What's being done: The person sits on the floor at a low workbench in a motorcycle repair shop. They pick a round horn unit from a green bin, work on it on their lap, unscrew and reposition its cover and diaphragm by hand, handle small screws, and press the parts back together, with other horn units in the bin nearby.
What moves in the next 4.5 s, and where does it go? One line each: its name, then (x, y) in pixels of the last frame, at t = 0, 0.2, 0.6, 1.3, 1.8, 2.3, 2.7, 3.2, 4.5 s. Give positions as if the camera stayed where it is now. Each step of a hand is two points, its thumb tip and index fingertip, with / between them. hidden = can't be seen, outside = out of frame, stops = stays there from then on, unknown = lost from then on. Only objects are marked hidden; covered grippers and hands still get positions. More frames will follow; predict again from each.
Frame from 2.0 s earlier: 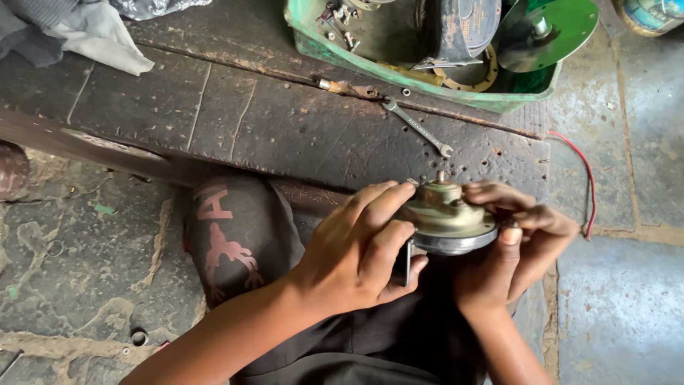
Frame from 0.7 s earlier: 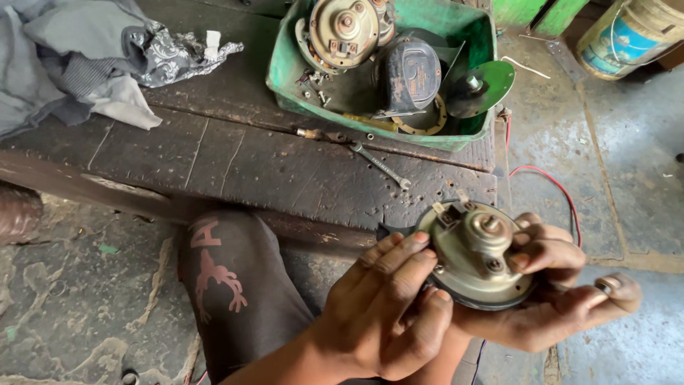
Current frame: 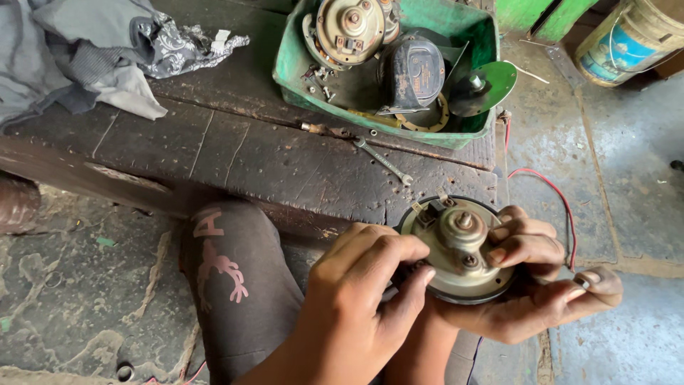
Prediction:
round brass-coloured horn unit with dark rim: (460, 249) (454, 260) (429, 269) (420, 275) (427, 284) (416, 269) (407, 259) (395, 240) (334, 232)
small silver bolt: (582, 282) (581, 307) (551, 355) (527, 376) (542, 367) (520, 314) (523, 294) (501, 240) (383, 270)
left hand: (428, 274)/(419, 248) (416, 276)/(411, 258) (462, 358)/(445, 348) (462, 339)/(444, 342) (436, 361)/(447, 322) (404, 350)/(432, 287) (419, 325)/(436, 294) (401, 269)/(430, 264) (359, 256)/(345, 253)
right hand: (580, 290)/(569, 275) (583, 306)/(568, 294) (504, 334)/(480, 308) (428, 326)/(453, 322) (520, 363)/(492, 326) (531, 319)/(535, 316) (520, 304)/(515, 291) (503, 252)/(487, 249) (384, 271)/(386, 266)

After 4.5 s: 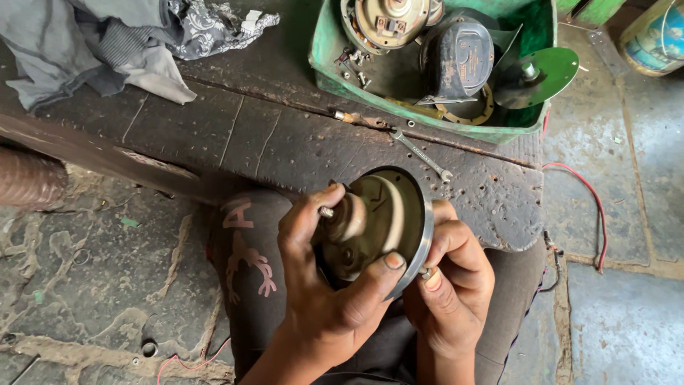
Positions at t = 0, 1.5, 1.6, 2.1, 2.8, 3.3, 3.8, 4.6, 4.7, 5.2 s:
round brass-coloured horn unit with dark rim: (374, 231) (349, 194) (352, 187) (309, 186) (329, 180) (369, 170) (370, 180) (375, 187) (376, 188) (385, 191)
small silver bolt: (424, 273) (378, 246) (373, 239) (343, 198) (364, 194) (416, 196) hidden hidden hidden hidden
left hand: (398, 257)/(393, 258) (372, 214)/(375, 197) (368, 211)/(378, 190) (336, 213)/(316, 182) (350, 215)/(335, 173) (389, 205)/(392, 179) (389, 201)/(399, 185) (401, 206)/(406, 199) (404, 206)/(408, 201) (412, 213)/(415, 207)
right hand: (426, 275)/(426, 268) (389, 204)/(376, 206) (388, 207)/(364, 200) (476, 236)/(471, 246) (389, 313)/(371, 302) (437, 194)/(440, 176) (416, 217)/(419, 203) (429, 222)/(435, 208) (431, 226)/(436, 210) (445, 218)/(429, 224)

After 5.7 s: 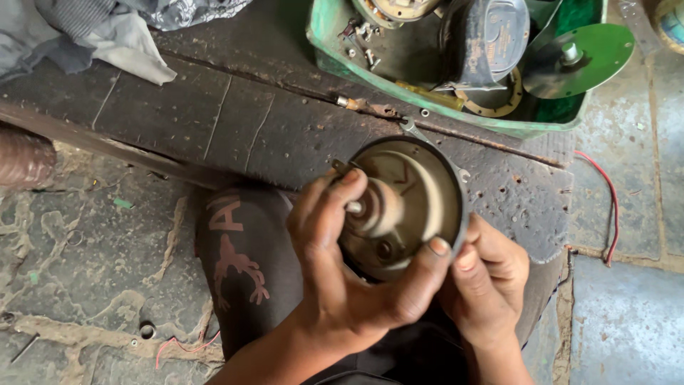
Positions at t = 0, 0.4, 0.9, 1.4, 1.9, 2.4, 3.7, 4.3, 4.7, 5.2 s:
round brass-coloured horn unit with dark rim: (402, 210) (423, 227) (409, 224) (402, 215) (404, 224) (398, 218) (416, 132) (431, 151) (434, 162) (438, 166)
small silver bolt: hidden hidden (461, 267) (421, 243) (420, 253) (450, 260) (461, 164) (472, 189) (476, 202) (478, 205)
left hand: (438, 239)/(437, 242) (461, 255)/(456, 265) (440, 262)/(437, 244) (404, 257)/(389, 215) (409, 267)/(392, 218) (430, 248)/(435, 240) (423, 172)/(451, 137) (424, 200)/(461, 160) (425, 218)/(461, 177) (428, 216)/(465, 179)
right hand: (474, 258)/(442, 255) (512, 244)/(461, 260) (488, 222)/(450, 228) (431, 276)/(434, 239) (419, 296)/(431, 253) (446, 257)/(457, 252) (464, 173)/(467, 161) (518, 178)/(491, 96) (517, 193)/(473, 94) (544, 157)/(473, 98)

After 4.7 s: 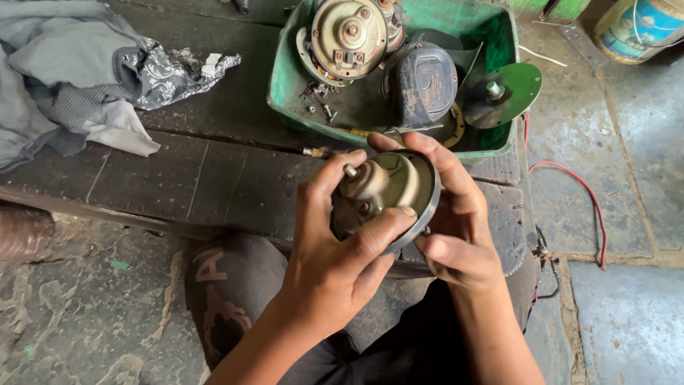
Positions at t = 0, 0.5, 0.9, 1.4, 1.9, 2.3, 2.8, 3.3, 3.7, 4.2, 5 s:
round brass-coloured horn unit with dark rim: (386, 199) (392, 202) (388, 201) (394, 206) (387, 206) (390, 207) (389, 206) (380, 206) (368, 195) (370, 198) (389, 212)
small silver bolt: (425, 230) (431, 232) (427, 233) (432, 241) (430, 241) (428, 242) (427, 243) (427, 243) (413, 224) (415, 226) (429, 246)
left hand: (392, 248)/(406, 211) (395, 246)/(409, 212) (392, 247)/(408, 211) (396, 244)/(412, 219) (390, 249)/(407, 218) (394, 253)/(411, 221) (394, 248)/(408, 217) (397, 241)/(404, 222) (378, 231)/(391, 210) (382, 240)/(389, 211) (400, 250)/(411, 230)
right hand: (452, 220)/(412, 138) (474, 185)/(415, 140) (460, 212)/(412, 138) (466, 198)/(412, 140) (449, 238)/(410, 141) (456, 225)/(411, 146) (454, 229)/(445, 164) (413, 241)/(441, 227) (437, 215)/(422, 212) (436, 229)/(437, 198) (433, 251)/(427, 151)

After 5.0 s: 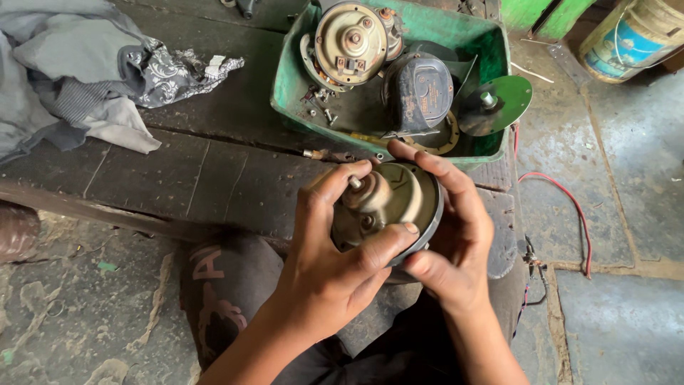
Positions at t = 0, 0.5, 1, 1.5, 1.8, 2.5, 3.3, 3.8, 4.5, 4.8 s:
round brass-coloured horn unit with dark rim: (387, 213) (394, 218) (380, 210) (363, 200) (374, 206) (374, 206) (396, 203) (392, 213) (388, 201) (386, 194)
left hand: (396, 252)/(408, 230) (396, 255)/(412, 235) (390, 252)/(402, 225) (387, 237)/(391, 226) (394, 234)/(402, 226) (387, 236)/(397, 225) (392, 249)/(406, 219) (389, 258)/(411, 223) (394, 238)/(406, 210) (389, 224)/(401, 205)
right hand: (430, 249)/(424, 156) (460, 222)/(426, 164) (428, 248)/(451, 218) (422, 239)/(408, 231) (412, 249)/(471, 234) (416, 247)/(425, 171) (429, 233)/(423, 160) (450, 217)/(426, 164) (429, 225)/(441, 219) (427, 229)/(453, 210)

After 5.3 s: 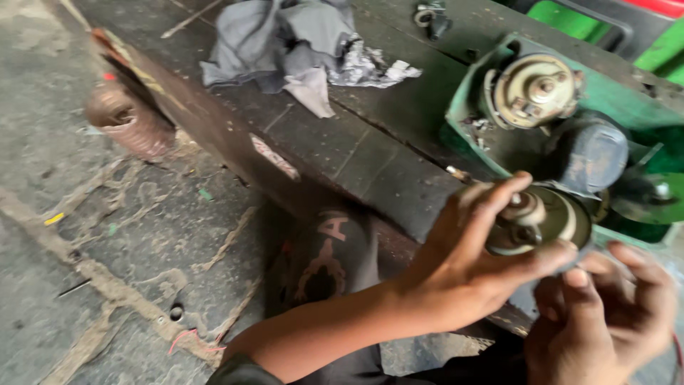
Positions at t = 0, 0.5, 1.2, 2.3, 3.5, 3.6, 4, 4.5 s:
round brass-coloured horn unit with dark rim: (538, 227) (528, 231) (522, 228) (541, 238) (369, 276) (366, 280) (393, 266) (386, 257)
left hand: (528, 262)/(563, 257) (524, 265)/(561, 253) (513, 265)/(560, 247) (547, 288)/(584, 274) (379, 311)/(378, 303) (370, 318)/(370, 314) (392, 297)/(405, 287) (399, 287)/(399, 272)
right hand: (574, 276)/(615, 259) (564, 285)/(635, 260) (543, 278)/(652, 273) (586, 299)/(631, 258) (392, 326)/(416, 339) (387, 327)/(423, 335) (414, 305)/(444, 305) (416, 300)/(463, 270)

